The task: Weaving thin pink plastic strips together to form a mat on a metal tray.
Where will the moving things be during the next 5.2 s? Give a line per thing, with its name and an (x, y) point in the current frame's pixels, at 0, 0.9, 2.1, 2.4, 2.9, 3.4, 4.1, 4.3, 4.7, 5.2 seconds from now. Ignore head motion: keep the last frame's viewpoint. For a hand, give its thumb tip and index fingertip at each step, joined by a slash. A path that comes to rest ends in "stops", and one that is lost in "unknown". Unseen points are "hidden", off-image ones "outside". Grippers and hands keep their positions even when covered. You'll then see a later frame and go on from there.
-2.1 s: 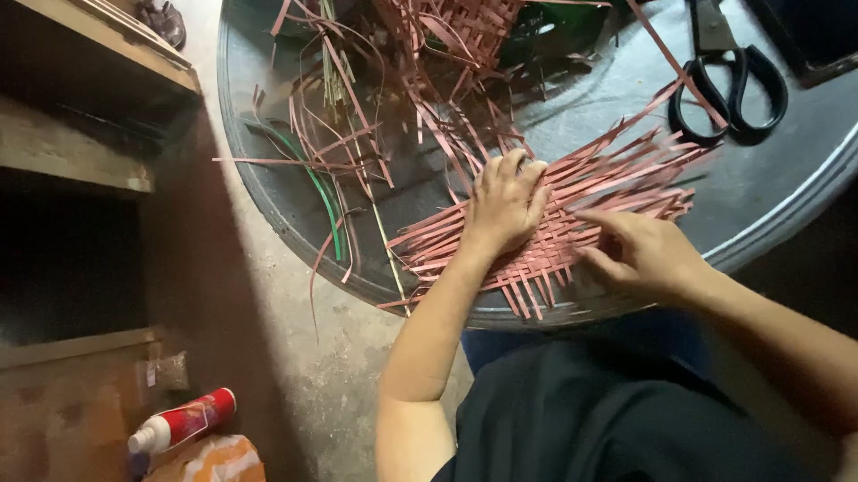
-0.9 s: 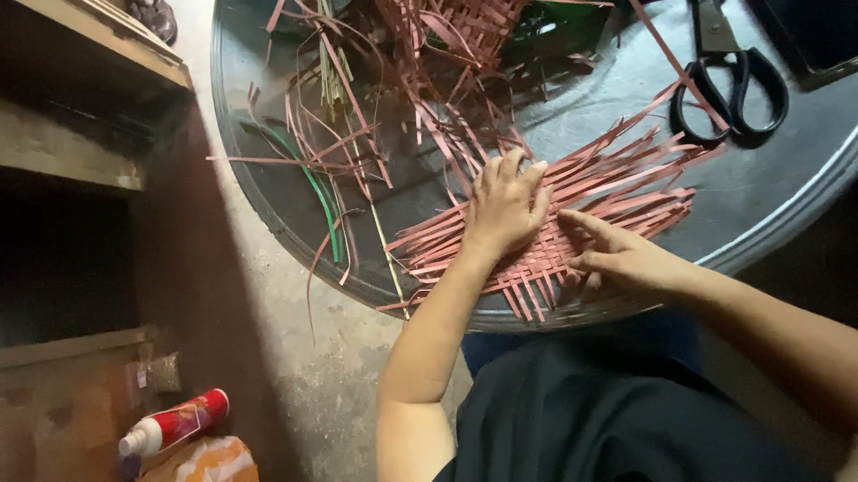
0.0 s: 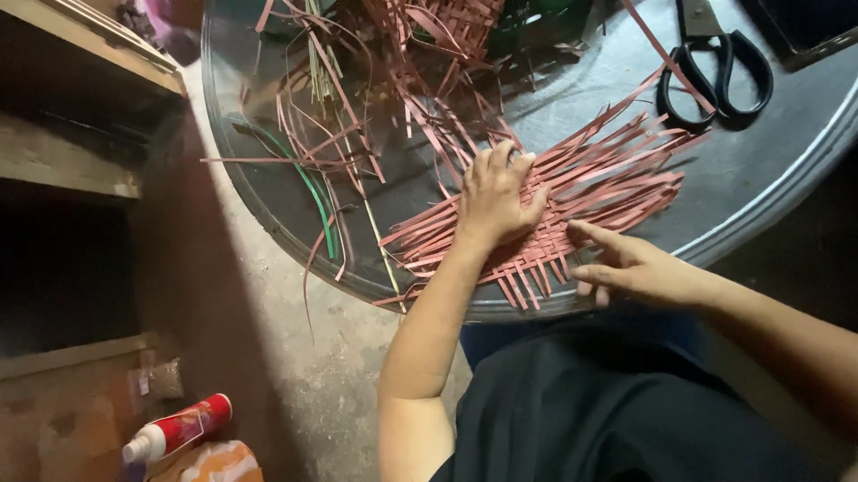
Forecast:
pink woven mat: (535, 218) (537, 221) (545, 235) (543, 238) (535, 242) stops
left hand: (544, 191)/(530, 162) (539, 192)/(532, 161) (518, 244)/(498, 203) (524, 252)/(491, 205) (558, 261)/(537, 213) (532, 273)/(528, 254) (533, 282)/(530, 255) (526, 269)/(519, 231) (477, 256)/(483, 258) (359, 187)/(356, 199)
right hand: (579, 274)/(563, 221) (590, 239)/(564, 225) (555, 283)/(567, 191) (554, 284)/(566, 189) (571, 269)/(572, 192) (570, 266)/(562, 241) (542, 259)/(533, 239) (539, 221)/(526, 210) (474, 200)/(461, 187) (490, 161)/(490, 150)

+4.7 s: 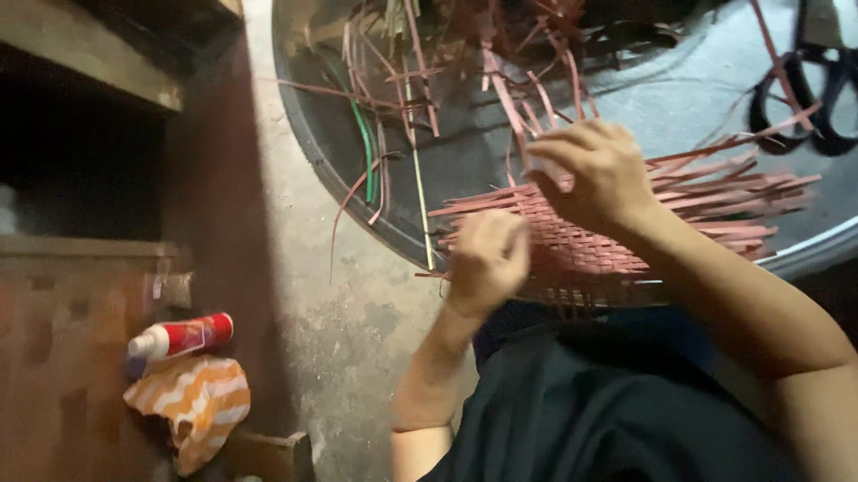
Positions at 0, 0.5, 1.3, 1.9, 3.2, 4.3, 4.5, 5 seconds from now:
long pink plastic strip: hidden hidden (385, 87) (435, 82) (686, 46) (680, 69) (679, 69) (647, 37)
thin pink plastic strip: (328, 92) (328, 92) (382, 110) (430, 163) (415, 161) (200, 6) (357, 2) (461, 52)
left hand: (523, 228)/(529, 230) (415, 135)/(408, 147) (423, 134)/(421, 143) (491, 192)/(487, 196) (511, 196)/(518, 194) (228, 79)/(229, 89) (343, 52)/(345, 53) (425, 150)/(445, 100)
right hand: (536, 169)/(528, 152) (564, 131)/(568, 120) (560, 138)/(561, 127) (559, 143)/(555, 134) (639, 86)/(629, 84) (636, 86)/(635, 76) (635, 90)/(632, 76) (617, 100)/(615, 71)

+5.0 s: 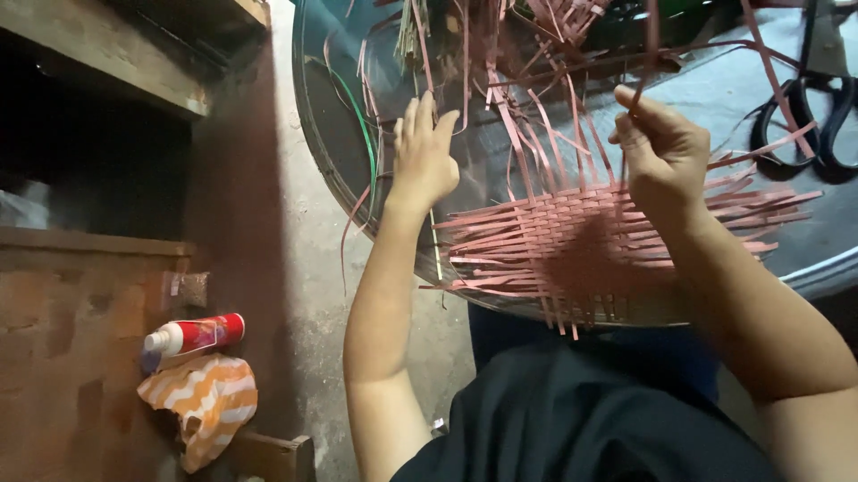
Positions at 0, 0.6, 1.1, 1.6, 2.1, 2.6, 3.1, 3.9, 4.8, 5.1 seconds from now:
long pink plastic strip: (649, 60) (485, 58) (449, 71) (454, 55) (734, 85) (744, 65) (741, 118) (743, 147) (734, 151) (734, 153)
left hand: (434, 162)/(455, 115) (564, 135)/(572, 130) (474, 74)/(483, 95) (443, 47)/(453, 43) (601, 154)/(602, 129) (599, 137)/(603, 133) (594, 157)/(592, 146) (580, 182)/(577, 169) (583, 181)/(582, 174) (586, 180)/(583, 174)
right hand: (620, 119)/(618, 91) (570, 163)/(559, 165) (560, 188)/(548, 184) (615, 144)/(600, 149) (682, 102)/(677, 93) (654, 104)/(646, 129) (613, 154)/(610, 154) (620, 160)/(612, 158) (589, 156)/(588, 152) (593, 162)/(592, 161)

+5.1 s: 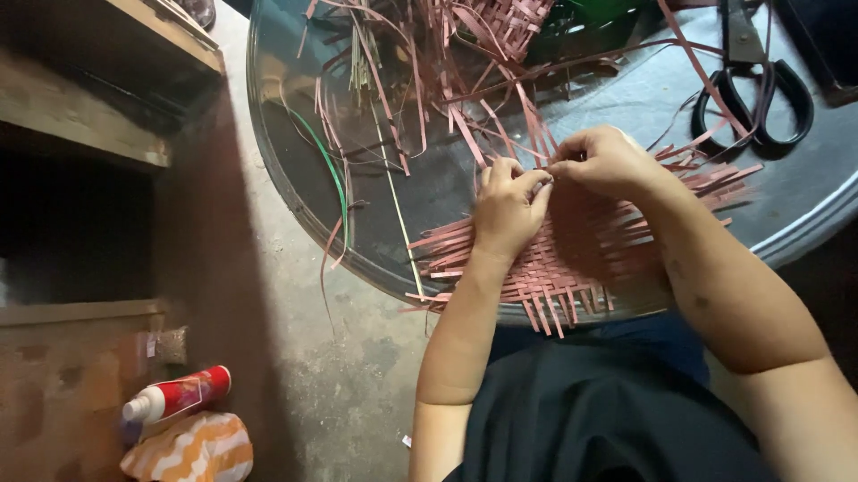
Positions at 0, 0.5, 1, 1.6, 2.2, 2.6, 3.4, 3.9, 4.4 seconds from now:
long pink plastic strip: (677, 147) (675, 150) (668, 151) (666, 152) (658, 154) (655, 156) (653, 163) stops
left hand: (548, 188)/(544, 183) (544, 186)/(534, 178) (538, 188)/(528, 178) (543, 180)/(532, 178) (530, 182)/(525, 193) (519, 189)/(515, 200) (510, 167)/(510, 161) (517, 182)/(516, 171) (510, 178)/(516, 163)
right hand: (552, 170)/(551, 169) (559, 172)/(560, 174) (561, 173)/(561, 175) (560, 174)/(555, 175) (585, 167)/(575, 162) (570, 160)/(568, 150) (551, 179)/(537, 182) (542, 179)/(538, 179) (541, 178)/(536, 178)

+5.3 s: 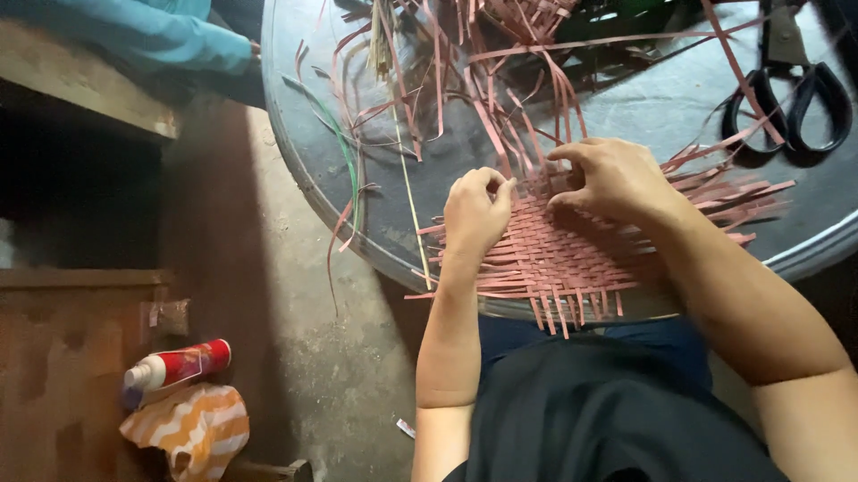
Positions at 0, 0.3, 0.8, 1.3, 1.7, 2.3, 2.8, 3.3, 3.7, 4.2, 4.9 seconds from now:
long pink plastic strip: (673, 163) (661, 175) (654, 174) (656, 173) (655, 175) (650, 173) (651, 171) (640, 171) stops
left hand: (513, 184)/(504, 190) (516, 181)/(510, 186) (507, 173)/(519, 175) (523, 185)/(526, 177) (516, 194)/(526, 178) (515, 183)/(513, 183) (494, 194)/(489, 200) (502, 192)/(500, 193) (504, 189)/(503, 196) (481, 177)/(487, 175) (510, 177)/(503, 170)
right hand: (555, 204)/(549, 156) (539, 186)/(532, 169) (546, 186)/(536, 183) (544, 182)/(541, 181) (541, 181)/(542, 176) (528, 199)/(528, 167) (526, 217)/(527, 172) (529, 216)/(530, 175) (531, 199)/(517, 178) (529, 184)/(526, 178) (530, 185)/(527, 181)

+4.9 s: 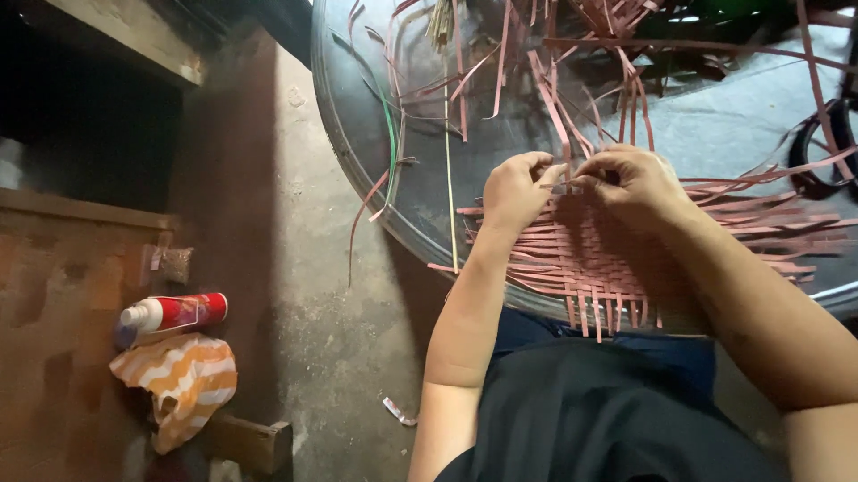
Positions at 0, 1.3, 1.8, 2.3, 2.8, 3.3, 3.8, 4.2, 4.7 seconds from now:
long pink plastic strip: (697, 181) (700, 183) (702, 182) (687, 187) (687, 187) (665, 190) stops
left hand: (560, 170)/(553, 162) (539, 181)/(545, 176) (546, 173)/(552, 163) (541, 179)/(551, 168) (517, 183)/(537, 182) (501, 192)/(515, 194) (580, 233)/(573, 197) (557, 217)/(562, 197) (537, 194)/(538, 191)
right hand: (581, 181)/(578, 177) (587, 172)/(585, 172) (590, 181)/(585, 162) (560, 240)/(588, 161) (556, 239)/(590, 164) (557, 238)/(591, 163) (575, 241)/(590, 162) (572, 239)/(590, 172) (571, 242)/(590, 174)

